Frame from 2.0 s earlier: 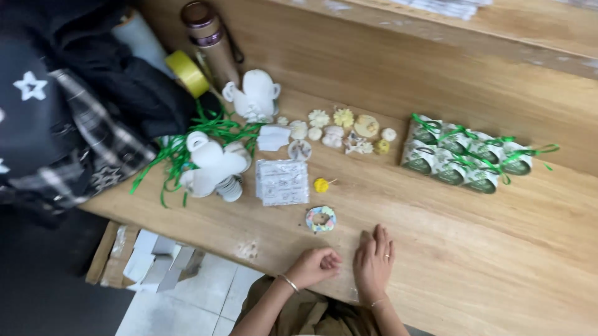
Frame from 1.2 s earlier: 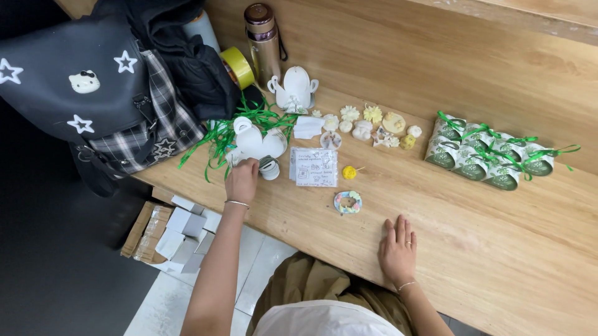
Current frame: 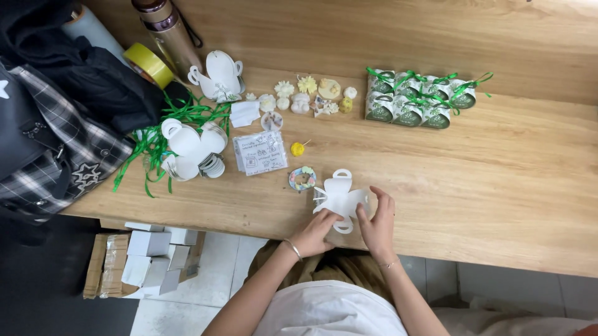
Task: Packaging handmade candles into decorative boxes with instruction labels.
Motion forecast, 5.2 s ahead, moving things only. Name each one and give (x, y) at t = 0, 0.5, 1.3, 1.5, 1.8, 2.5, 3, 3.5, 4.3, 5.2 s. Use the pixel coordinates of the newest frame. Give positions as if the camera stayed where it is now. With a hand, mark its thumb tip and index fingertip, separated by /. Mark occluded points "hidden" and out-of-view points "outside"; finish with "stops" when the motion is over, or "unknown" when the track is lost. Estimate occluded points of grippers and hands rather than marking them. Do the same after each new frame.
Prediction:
white and green folding gift box: (341, 202) (337, 198) (343, 203) (344, 203) (342, 203) (346, 190) stops
small printed plastic bag: (262, 152) (262, 152) (262, 152) (261, 149) (261, 146) (315, 185) (315, 192) (314, 194) (302, 194) (324, 182)
left hand: (332, 242)/(341, 221) (257, 175)/(253, 163) (280, 157)/(269, 130) (276, 172)/(273, 146) (257, 155)/(258, 150) (296, 176)/(309, 182) (285, 175)/(299, 174) (297, 179)/(308, 184) (281, 178)/(282, 181) (325, 190)/(322, 189)
right hand: (359, 204)/(372, 188) (337, 218)/(335, 206) (341, 228)/(328, 209) (341, 229)/(328, 209) (341, 228)/(330, 210) (325, 186)/(326, 170) (351, 182)/(346, 173) (329, 189)/(327, 180) (344, 191)/(336, 190) (333, 192)/(335, 188)

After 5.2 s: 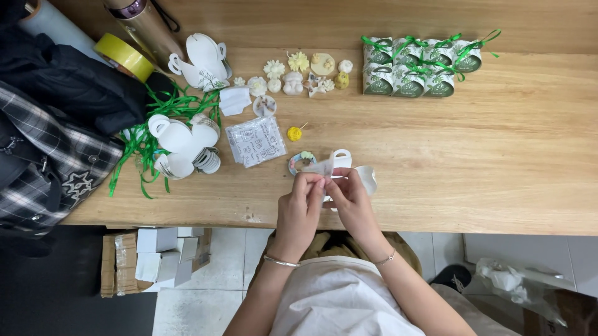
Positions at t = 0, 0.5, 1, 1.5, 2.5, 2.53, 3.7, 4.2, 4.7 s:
small printed plastic bag: (319, 170) (314, 165) (319, 184) (311, 206) (260, 198) (260, 199) (278, 211) stops
yellow flower candle: (294, 134) (294, 134) (294, 134) (294, 134) (291, 133) (291, 133) (329, 111) (333, 113) (324, 117)
left hand: (320, 182)/(318, 180) (326, 186)/(323, 183) (352, 230)/(329, 185) (308, 222)/(300, 179) (269, 210)/(248, 180) (269, 210)/(248, 180) (283, 227)/(267, 191) stops
right hand: (330, 181)/(332, 176) (332, 186)/(331, 182) (320, 198)/(320, 188) (303, 221)/(301, 210) (292, 130)/(296, 126) (292, 130)/(296, 126) (359, 94)/(340, 86) (347, 104)/(333, 99) (344, 104)/(321, 103)

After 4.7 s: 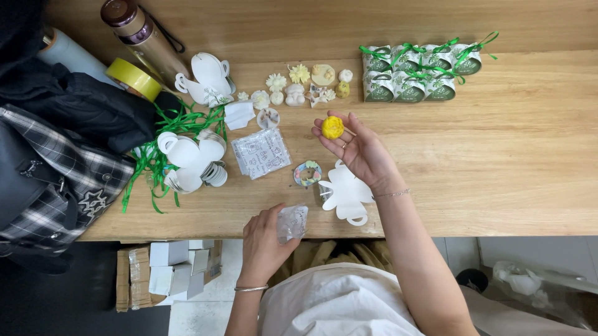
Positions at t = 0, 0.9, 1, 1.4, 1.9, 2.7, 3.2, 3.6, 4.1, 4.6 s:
yellow flower candle: (333, 128) (344, 121) (345, 122) (336, 129) (335, 129) (338, 130) (353, 136) (359, 128) (355, 128) (359, 133)
right hand: (352, 115)/(330, 115) (355, 128)/(342, 113) (355, 129)/(345, 112) (343, 142)/(347, 129) (341, 140)/(343, 114) (349, 138)/(338, 108) (378, 138)/(349, 124) (381, 131)/(360, 116) (371, 129)/(360, 111) (377, 123)/(361, 112)

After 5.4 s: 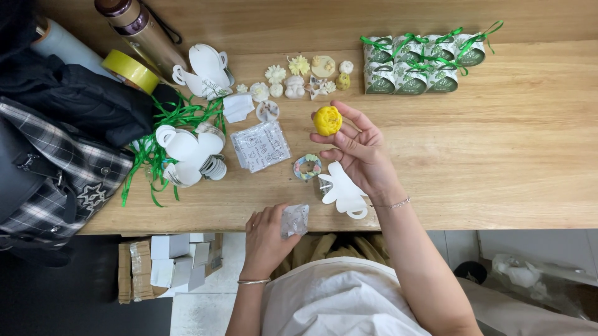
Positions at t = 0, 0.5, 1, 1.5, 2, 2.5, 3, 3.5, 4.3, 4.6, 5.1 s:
small printed plastic bag: (294, 220) (294, 220) (282, 190) (302, 178) (305, 172) (319, 182) (300, 162) (321, 159) (316, 175) (318, 173) (327, 177)
yellow flower candle: (328, 120) (322, 125) (317, 149) (306, 173) (309, 167) (306, 178) (290, 176) (321, 171) (317, 180) (319, 179) (334, 192)
left hand: (297, 236)/(286, 205) (297, 236)/(286, 206) (290, 209)/(268, 171) (307, 200)/(285, 153) (286, 175)/(285, 162) (317, 188)/(314, 171) (277, 170)/(286, 160) (292, 171)/(278, 147) (304, 171)/(296, 162) (316, 179)/(298, 159) (331, 205)/(324, 166)
right hand: (340, 132)/(333, 102) (330, 140)/(331, 112) (324, 160)/(323, 137) (311, 184)/(310, 167) (317, 175)/(313, 157) (321, 182)/(316, 169) (356, 142)/(339, 140) (346, 159)/(351, 133) (339, 170)/(335, 161) (340, 167)/(338, 167) (351, 161)/(351, 147)

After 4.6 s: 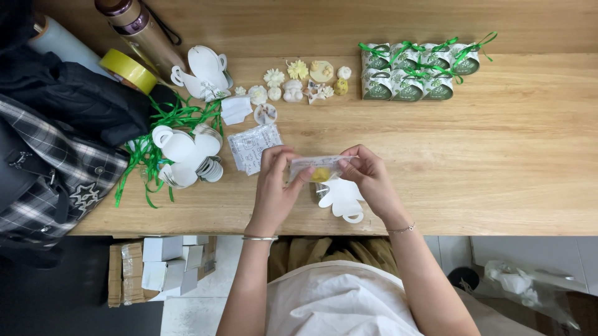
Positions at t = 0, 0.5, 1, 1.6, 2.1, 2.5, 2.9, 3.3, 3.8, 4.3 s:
white and green folding gift box: (342, 195) (342, 195) (342, 195) (342, 195) (342, 195) (342, 195) (350, 163) (350, 164) (351, 158) (369, 171)
small printed plastic bag: (319, 169) (328, 173) (331, 166) (333, 176) (323, 168) (335, 195) (357, 188) (358, 197) (357, 199) (355, 195)
yellow flower candle: (320, 175) (334, 188) (338, 179) (341, 184) (327, 168) (340, 196) (362, 184) stops
left hand: (317, 174)/(299, 154) (331, 200)/(325, 162) (331, 189)/(324, 162) (324, 178)/(317, 169) (311, 167)/(305, 168) (323, 186)/(320, 191) (336, 185)/(321, 168) (338, 198)/(332, 172) (326, 198)/(334, 173) (348, 219)/(339, 198)
right hand: (340, 163)/(338, 163) (351, 157)/(352, 144) (355, 155)/(355, 148) (356, 158)/(360, 150) (359, 153)/(361, 138) (343, 195)/(338, 177) (362, 188)/(363, 173) (355, 195)/(340, 184) (360, 185)/(344, 169) (360, 202)/(359, 190)

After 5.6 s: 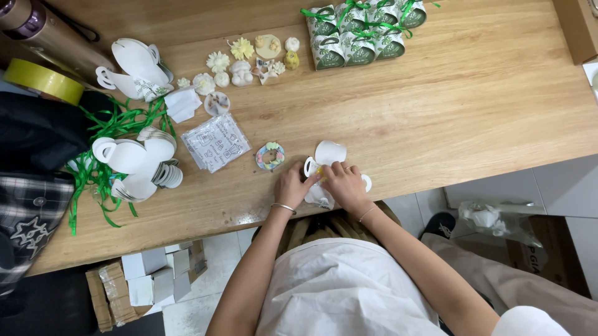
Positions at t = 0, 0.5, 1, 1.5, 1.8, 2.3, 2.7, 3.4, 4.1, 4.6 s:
white and green folding gift box: (329, 174) (329, 175) (326, 176) (316, 169) (308, 167) (305, 163) (306, 172) (306, 178) (311, 178) (314, 177)
left hand: (319, 175)/(305, 169) (315, 174)/(305, 174) (312, 175)/(303, 177) (303, 176)/(297, 151) (303, 181)/(301, 151) (308, 178)/(301, 152) (313, 195)/(293, 162) (299, 189)/(294, 168) (311, 189)/(303, 167) (313, 184)/(303, 175)
right hand: (324, 186)/(325, 170) (321, 184)/(327, 173) (340, 170)/(354, 151) (336, 167)/(348, 158) (324, 165)/(334, 157) (313, 173)/(324, 159) (323, 174)/(321, 165) (319, 174)/(312, 170) (321, 176)/(318, 161) (322, 179)/(322, 171)

